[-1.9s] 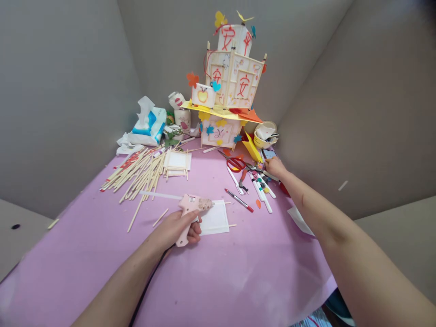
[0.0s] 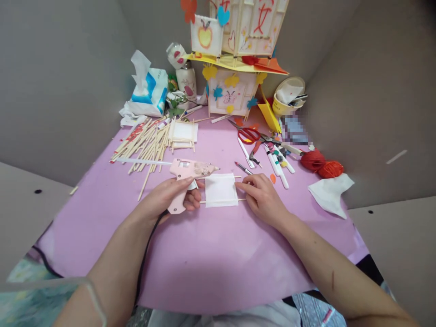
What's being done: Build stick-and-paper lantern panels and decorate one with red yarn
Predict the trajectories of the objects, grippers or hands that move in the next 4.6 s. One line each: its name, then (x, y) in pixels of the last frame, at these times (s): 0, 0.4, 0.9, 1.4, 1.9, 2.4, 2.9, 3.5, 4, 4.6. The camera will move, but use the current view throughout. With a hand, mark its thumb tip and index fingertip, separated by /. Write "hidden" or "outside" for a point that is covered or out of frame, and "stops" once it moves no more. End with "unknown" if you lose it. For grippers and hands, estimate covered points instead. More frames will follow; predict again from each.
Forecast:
pink hot glue gun: (185, 175) (185, 176) (188, 176) (188, 176) (188, 177) (189, 176) (194, 182) (208, 212) (212, 212) (213, 212)
left hand: (197, 179)/(203, 187) (197, 179)/(203, 187) (198, 181)/(204, 189) (199, 180)/(204, 188) (200, 181)/(205, 189) (200, 181)/(205, 189) (207, 189)/(207, 196) (220, 219)/(219, 228) (225, 218)/(222, 230) (226, 219)/(222, 232)
right hand: (248, 191)/(234, 187) (245, 192)/(233, 187) (244, 195)/(235, 194) (247, 192)/(234, 182) (245, 190)/(234, 183) (243, 192)/(234, 189) (248, 192)/(238, 190) (250, 190)/(242, 191) stops

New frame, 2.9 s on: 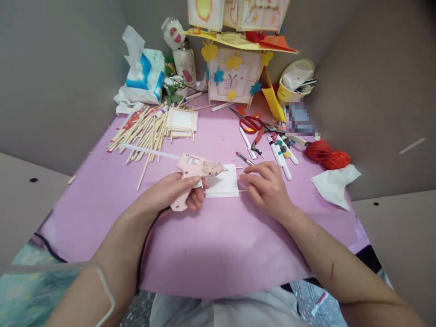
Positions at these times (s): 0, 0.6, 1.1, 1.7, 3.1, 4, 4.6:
pink hot glue gun: (193, 171) (208, 202) (213, 202) stops
left hand: (207, 178)/(207, 186) (221, 209)/(220, 218) (225, 208)/(222, 220) (227, 208)/(223, 222) stops

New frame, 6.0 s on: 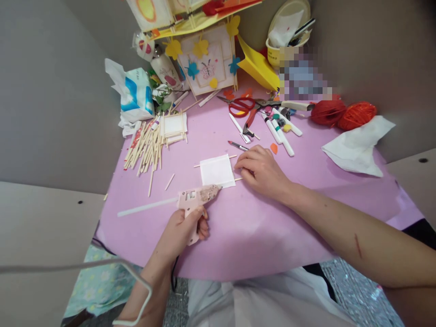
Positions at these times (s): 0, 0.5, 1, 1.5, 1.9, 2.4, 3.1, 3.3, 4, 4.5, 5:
pink hot glue gun: (195, 201) (189, 203) (188, 203) (182, 204) (181, 205) (177, 206) stops
left hand: (207, 207)/(207, 217) (201, 208)/(203, 220) (200, 209)/(201, 221) (195, 211)/(197, 222) (195, 212)/(195, 222) (191, 213)/(192, 224) (188, 214)/(188, 225) (187, 215)/(190, 225) (188, 214)/(191, 227) stops

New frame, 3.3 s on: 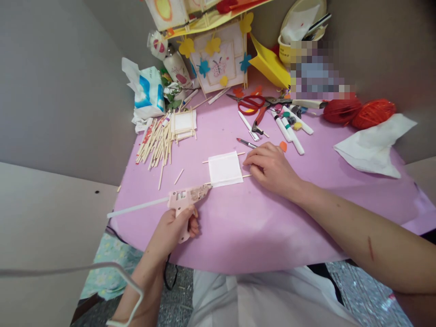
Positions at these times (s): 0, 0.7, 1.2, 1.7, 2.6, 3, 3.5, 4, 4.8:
pink hot glue gun: (184, 200) (186, 200) (187, 200) (186, 199) (172, 189) (128, 190) (122, 188) (125, 192) (125, 192)
left hand: (196, 207)/(198, 218) (197, 207)/(199, 220) (199, 205)/(201, 217) (200, 205)/(200, 218) (183, 194)/(187, 208) (137, 193)/(129, 193) (148, 194)/(140, 188) (202, 189)/(204, 180) (204, 182)/(208, 179)
right hand: (253, 163)/(244, 168) (253, 164)/(244, 168) (253, 164)/(244, 168) (253, 163)/(245, 168) (253, 165)/(244, 169) (253, 167)/(244, 170) (246, 179)/(244, 180) (244, 180)/(243, 180) (249, 168)/(251, 174)

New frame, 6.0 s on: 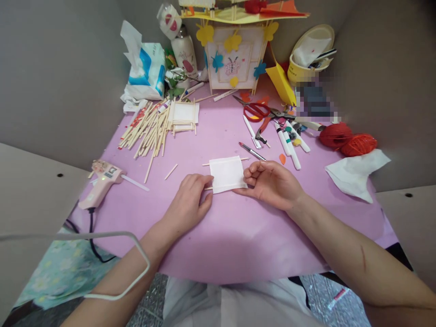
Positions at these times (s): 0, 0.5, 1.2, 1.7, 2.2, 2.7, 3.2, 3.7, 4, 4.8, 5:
left hand: (210, 193)/(214, 182) (224, 191)/(223, 179) (222, 185)/(219, 175) (218, 182)/(218, 173) (217, 180)/(218, 173) (233, 189)/(222, 168) (232, 183)/(223, 155) (228, 180)/(223, 156) (227, 178)/(223, 157) (223, 173)/(219, 153) (231, 180)/(220, 155)
right hand: (258, 164)/(257, 170) (259, 162)/(259, 168) (263, 161)/(261, 165) (263, 153)/(262, 158) (269, 146)/(266, 149) (248, 176)/(245, 157) (236, 181)/(228, 151) (235, 177)/(227, 151) (235, 175)/(226, 152) (237, 168)/(228, 151) (234, 178)/(229, 152)

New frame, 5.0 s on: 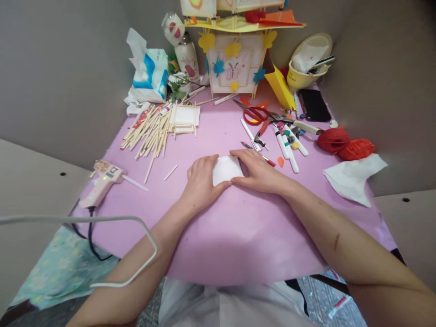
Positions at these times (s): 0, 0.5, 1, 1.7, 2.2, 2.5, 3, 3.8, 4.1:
left hand: (229, 182)/(219, 157) (218, 172)/(215, 153) (219, 181)/(213, 154) (216, 181)/(214, 156) (222, 178)/(214, 156) (223, 177)/(217, 157) (220, 185)/(222, 183) (218, 185)/(222, 184) (211, 186)/(213, 185)
right hand: (233, 180)/(228, 154) (238, 166)/(231, 150) (238, 176)/(231, 153) (240, 175)/(230, 155) (232, 177)/(229, 155) (231, 177)/(228, 155) (229, 182)/(228, 182) (234, 182)/(232, 178) (247, 180)/(245, 177)

